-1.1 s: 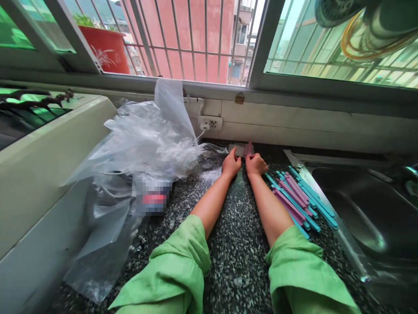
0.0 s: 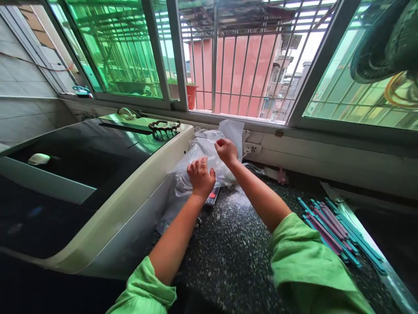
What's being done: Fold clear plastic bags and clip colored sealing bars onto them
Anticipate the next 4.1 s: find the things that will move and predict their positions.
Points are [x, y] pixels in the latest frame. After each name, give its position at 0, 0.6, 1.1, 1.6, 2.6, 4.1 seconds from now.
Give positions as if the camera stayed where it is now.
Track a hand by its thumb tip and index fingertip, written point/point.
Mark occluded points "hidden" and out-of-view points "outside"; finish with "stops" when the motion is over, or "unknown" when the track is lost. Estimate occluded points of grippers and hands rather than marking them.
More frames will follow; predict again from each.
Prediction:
clear plastic bag: [210, 157] [265, 189] [271, 229] [266, 238] [266, 215] [262, 222]
left hand: [212, 168]/[208, 158] [242, 190]/[245, 186] [243, 240]/[249, 242] [240, 267]/[245, 265] [268, 241]/[269, 225] [241, 202]/[242, 195]
right hand: [216, 144]/[215, 145] [293, 211]/[287, 212] [314, 264]/[303, 259] [260, 192]/[264, 208] [296, 204]/[294, 202] [286, 207]/[283, 205]

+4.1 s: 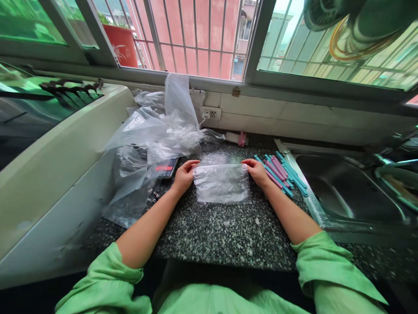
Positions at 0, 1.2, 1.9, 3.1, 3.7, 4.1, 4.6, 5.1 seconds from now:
clear plastic bag: [221, 182] [220, 176] [214, 180] [223, 180] [222, 193] [220, 194] [217, 190] [217, 207]
left hand: [198, 169]/[199, 162] [209, 162]/[206, 164] [201, 166]/[198, 168] [206, 174]/[206, 176] [205, 182]/[209, 184] [207, 173]/[210, 171] [211, 174]/[207, 175] [212, 178]/[218, 174]
right hand: [242, 165]/[240, 164] [238, 159]/[239, 168] [231, 180]/[229, 186] [240, 180]/[243, 181] [239, 180]/[235, 178] [236, 187]/[239, 188] [236, 199]/[239, 199] [229, 198]/[232, 200]

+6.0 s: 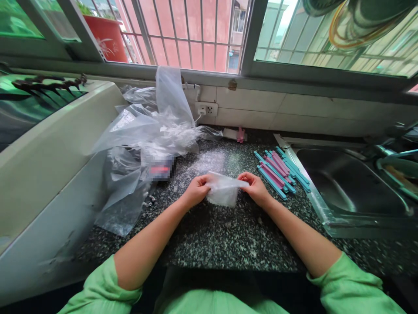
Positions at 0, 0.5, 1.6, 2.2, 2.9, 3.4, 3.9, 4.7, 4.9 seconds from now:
clear plastic bag: [224, 188] [224, 192] [218, 200] [219, 196] [218, 200] [219, 195] [220, 197] [221, 202] [221, 205]
pink sealing clip: hidden hidden hidden hidden hidden [272, 169] [271, 170] [234, 182] [227, 184]
left hand: [214, 186]/[217, 186] [213, 186]/[216, 187] [222, 183]/[218, 185] [223, 182]/[222, 183] [219, 180]/[217, 184] [221, 182]/[216, 187] [222, 184]/[219, 188] [223, 186]/[221, 189] [225, 188]/[223, 189]
right hand: [235, 183]/[238, 182] [236, 182]/[238, 186] [228, 197]/[232, 197] [232, 187]/[236, 191] [229, 196]/[235, 200] [269, 172]/[272, 174] [273, 176]/[278, 180] [243, 186]/[245, 187] [238, 189]/[241, 189]

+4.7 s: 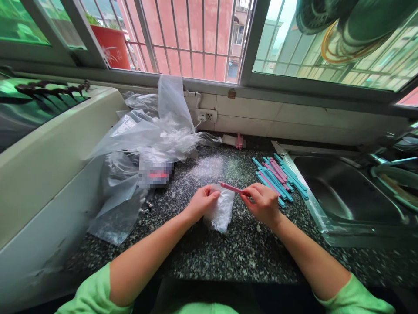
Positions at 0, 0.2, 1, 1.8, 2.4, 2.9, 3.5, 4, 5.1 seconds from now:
pink sealing clip: [233, 189] [226, 191] [225, 193] [225, 189] [224, 191] stops
left hand: [222, 193]/[219, 195] [224, 195]/[222, 196] [221, 189]/[219, 193] [219, 199]/[222, 197] [220, 199]/[222, 196] [211, 178]/[218, 193] [214, 181]/[217, 195] stops
right hand: [242, 194]/[244, 194] [237, 196]/[240, 196] [237, 198]/[237, 190] [236, 197]/[236, 196] [234, 199]/[235, 197] stops

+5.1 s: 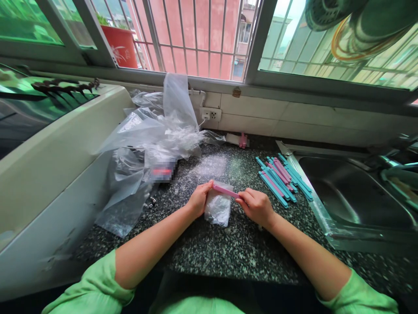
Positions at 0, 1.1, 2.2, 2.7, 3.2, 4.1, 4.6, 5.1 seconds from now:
pink sealing clip: [226, 191] [227, 188] [245, 186] [244, 187] [243, 191] [245, 191] [242, 193] [238, 193]
left hand: [217, 179]/[217, 188] [212, 176]/[212, 185] [210, 174]/[213, 182] [210, 175]/[212, 183] [212, 175]/[213, 183] [225, 193]/[223, 188] [224, 189]/[225, 187] [222, 187]/[221, 189]
right hand: [237, 198]/[238, 198] [243, 196]/[241, 195] [246, 189]/[247, 185] [245, 190]/[245, 186] [241, 194]/[242, 192] [245, 194]/[246, 191] [240, 195]/[241, 193] [237, 196]/[239, 194]

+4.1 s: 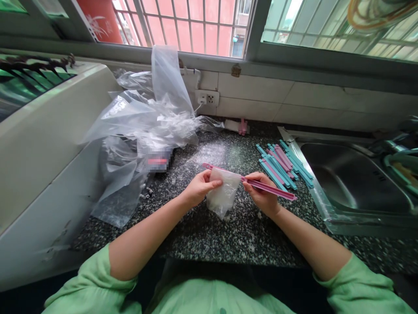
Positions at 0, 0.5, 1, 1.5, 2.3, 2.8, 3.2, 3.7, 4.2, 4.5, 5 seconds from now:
clear plastic bag: [222, 192] [220, 190] [217, 192] [218, 193] [218, 195] [218, 198] [218, 200] [217, 200] [217, 199] [221, 201] [222, 201]
pink sealing clip: [245, 180] [241, 182] [237, 182] [238, 180] [230, 176] [222, 176] [221, 176] [220, 178] [227, 181] stops
right hand: [244, 183]/[246, 180] [239, 184]/[241, 182] [236, 185]/[238, 183] [243, 183]/[242, 181] [240, 187]/[237, 181] [238, 188]/[231, 181] [238, 188]/[231, 180] [237, 188]/[229, 182] [235, 188]/[235, 178] [235, 187]/[236, 190] [236, 187]/[237, 191]

